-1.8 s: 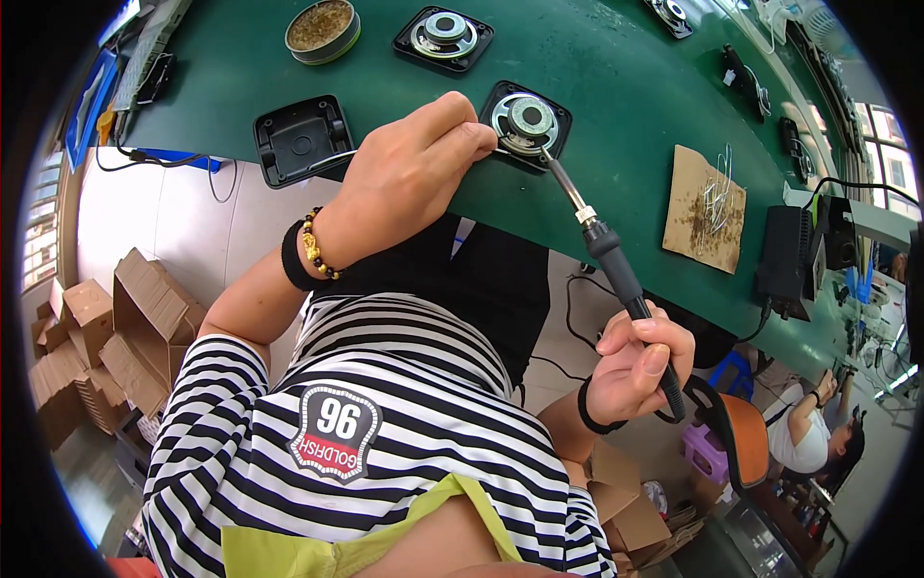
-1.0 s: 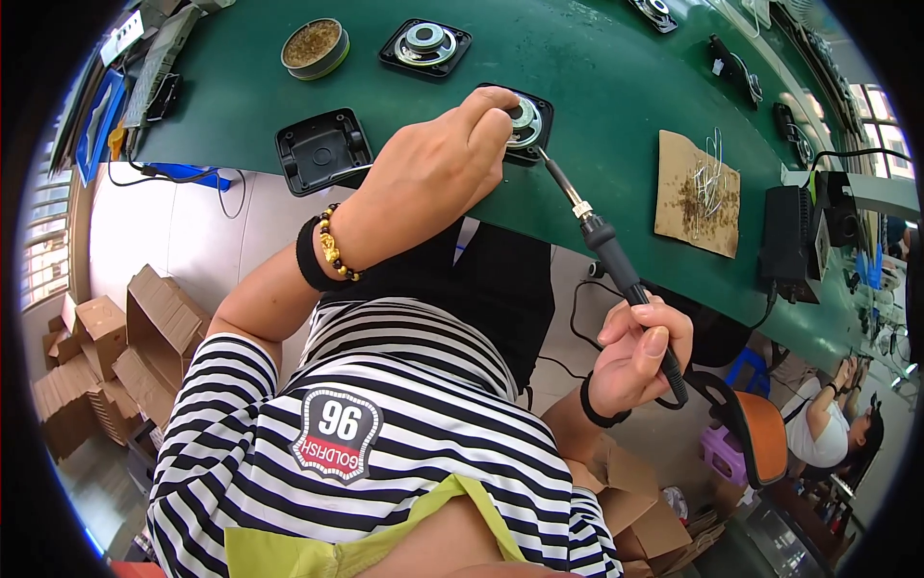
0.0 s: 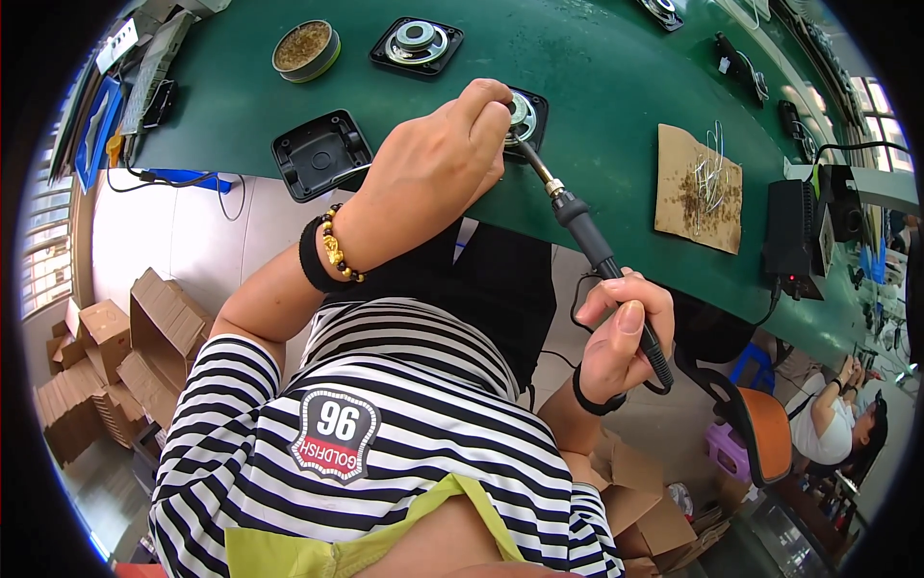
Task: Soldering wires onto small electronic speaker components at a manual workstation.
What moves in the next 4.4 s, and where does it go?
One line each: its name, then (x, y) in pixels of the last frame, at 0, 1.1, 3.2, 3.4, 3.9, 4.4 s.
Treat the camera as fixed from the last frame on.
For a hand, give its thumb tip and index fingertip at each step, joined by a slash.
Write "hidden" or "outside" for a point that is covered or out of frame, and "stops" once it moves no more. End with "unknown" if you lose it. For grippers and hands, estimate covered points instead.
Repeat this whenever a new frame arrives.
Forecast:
soldering iron: (580, 225) (665, 279) (688, 260) (669, 266) (639, 152) (646, 181)
square speaker with silver frame: (518, 121) (512, 110) outside stops
black plastic housing with white wire: (159, 103) (159, 103) (155, 95) (167, 84) (461, 189) (545, 245)
left hand: (490, 144)/(487, 128) (482, 129)/(526, 85) (167, 102)/(154, 102) (163, 105)/(153, 103) (377, 230)/(394, 208) (459, 294)/(501, 263)
right hand: (634, 305)/(611, 282) (698, 365)/(679, 340) (732, 363)/(709, 333) (716, 371)/(692, 333) (580, 304)/(652, 273) (565, 269)/(632, 237)

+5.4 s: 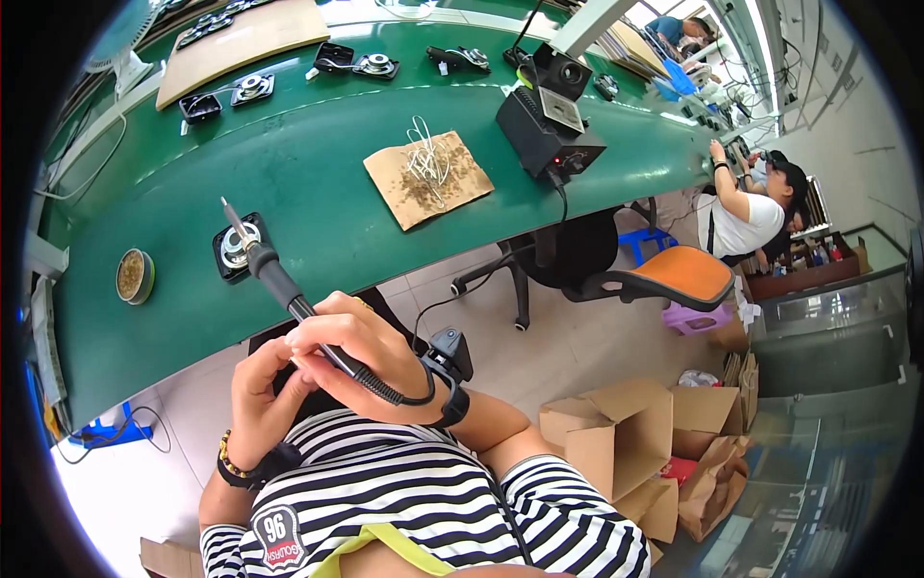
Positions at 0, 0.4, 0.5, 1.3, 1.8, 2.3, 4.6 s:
soldering iron: (274, 277) (280, 268) (297, 261) (368, 237) (429, 231) (478, 222) (288, 290)
left hand: (314, 378)/(307, 348) (261, 361)/(258, 348) (220, 355)/(215, 344) (126, 285)/(123, 282) (123, 296)/(121, 286) (201, 288)/(203, 276) (224, 294)/(220, 286)
right hand: (305, 355)/(301, 334) (304, 348)/(302, 324) (317, 335)/(317, 314) (393, 303)/(401, 271) (472, 283)/(465, 265) (523, 251)/(507, 246) (336, 313)/(333, 308)

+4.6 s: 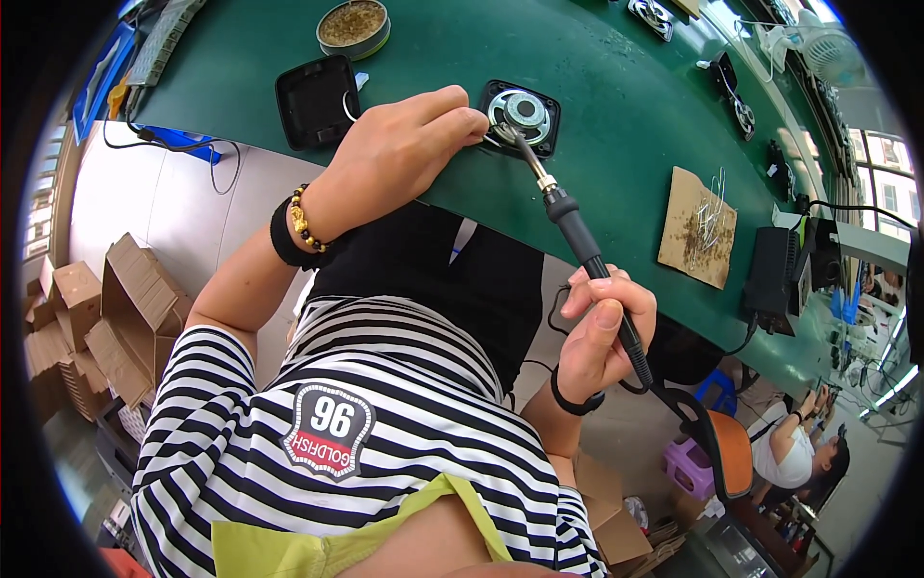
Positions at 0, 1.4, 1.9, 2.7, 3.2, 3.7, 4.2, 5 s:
soldering iron: (570, 224) (568, 232) (560, 221) (588, 247) (587, 249) (573, 243) (562, 233) (579, 253)
right hand: (609, 307)/(593, 284) (604, 315)/(592, 294) (595, 305)/(583, 284) (629, 335)/(611, 312) (621, 341)/(605, 316) (616, 345)/(599, 314) (584, 329)/(580, 298) (614, 350)/(597, 322)

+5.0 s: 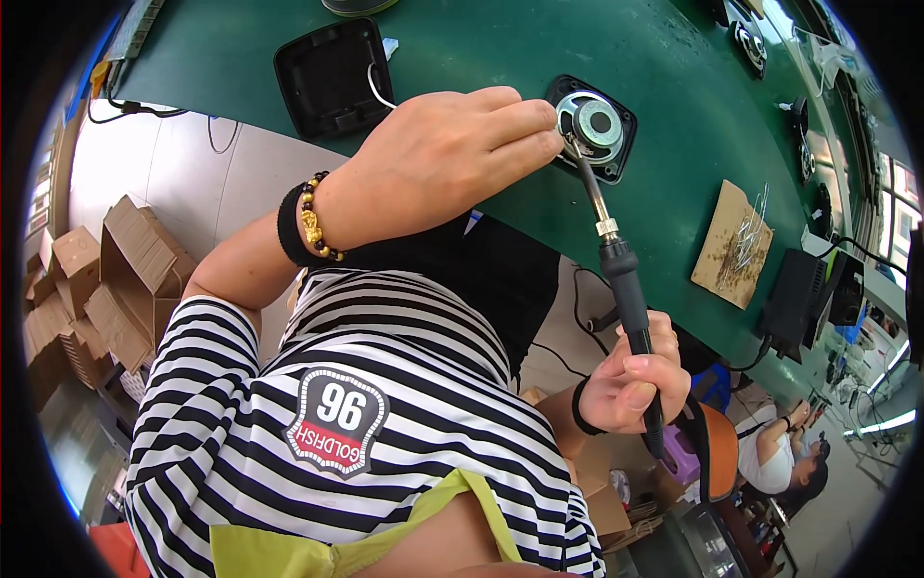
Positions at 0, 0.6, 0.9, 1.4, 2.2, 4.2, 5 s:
soldering iron: (624, 279) (616, 268) (626, 281) (636, 295) (669, 319) (662, 301) (722, 359)
square speaker with silver frame: (592, 127) (592, 127) (592, 127) (592, 127) (596, 137) (659, 191) (704, 232)
right hand: (645, 394)/(630, 357) (631, 379)/(622, 342) (642, 397)/(631, 362) (655, 411)/(641, 377) (680, 418)/(668, 392) (692, 387)/(672, 358) (718, 434)/(713, 408)

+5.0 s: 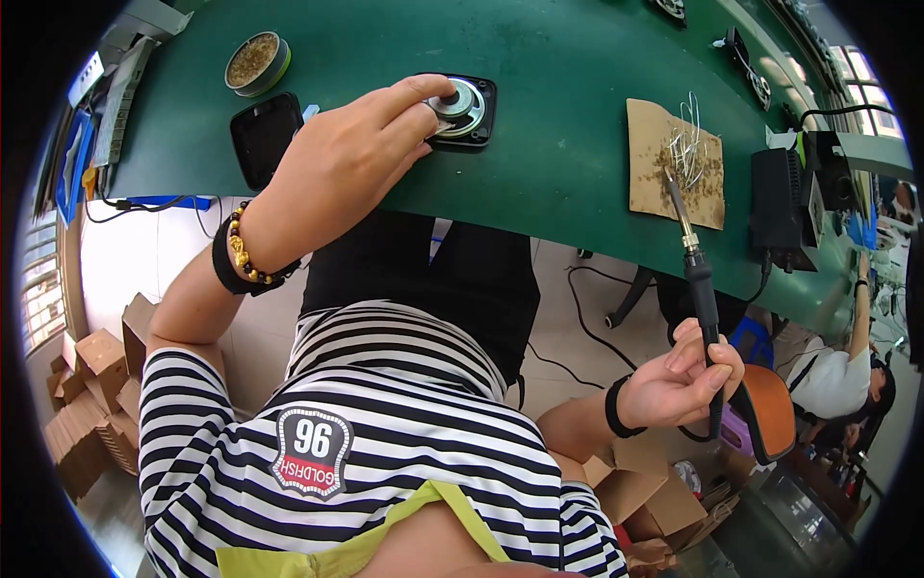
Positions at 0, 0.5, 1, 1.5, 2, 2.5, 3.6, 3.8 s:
soldering iron: (700, 286) (724, 335) (809, 361) (837, 299) (841, 313) (837, 300) (835, 287) (833, 281)
square speaker with silver frame: (456, 108) (567, 48) outside outside stops
black plastic housing with white wire: (267, 139) (401, 74) outside outside stops
left hand: (416, 142)/(413, 129) (490, 25)/(510, 22) outside (601, 130)/(600, 120) (623, 126)/(611, 119) (622, 123)/(607, 115) unknown
right hand: (726, 375)/(709, 346) (731, 410)/(721, 389) (802, 420)/(798, 399) (856, 338)/(844, 319) (861, 352)/(850, 334) (845, 339)/(847, 329) (854, 331)/(845, 320) (856, 330)/(844, 318)

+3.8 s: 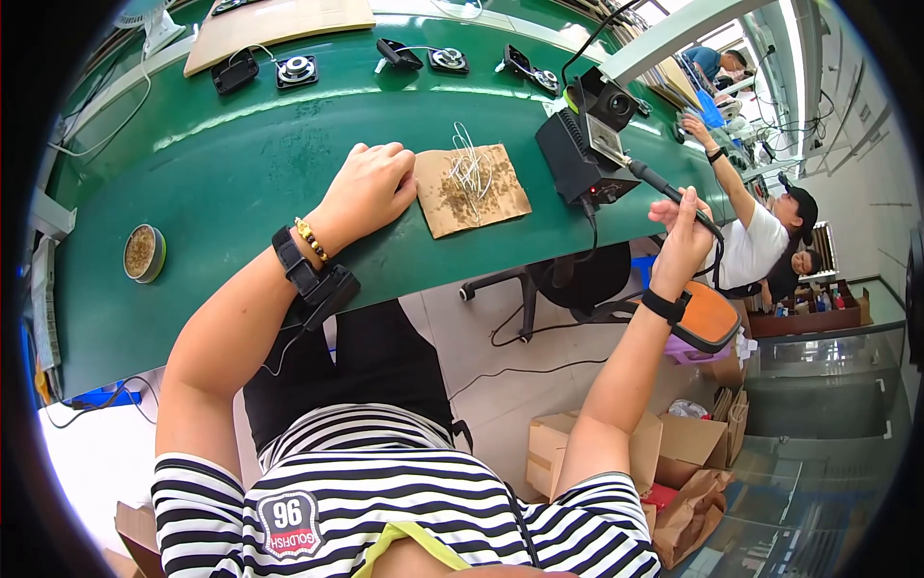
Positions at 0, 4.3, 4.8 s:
soldering iron: (650, 176) (630, 112) (630, 112)
right hand: (694, 193)/(680, 194) (615, 157)/(627, 139) (640, 156)/(630, 159)

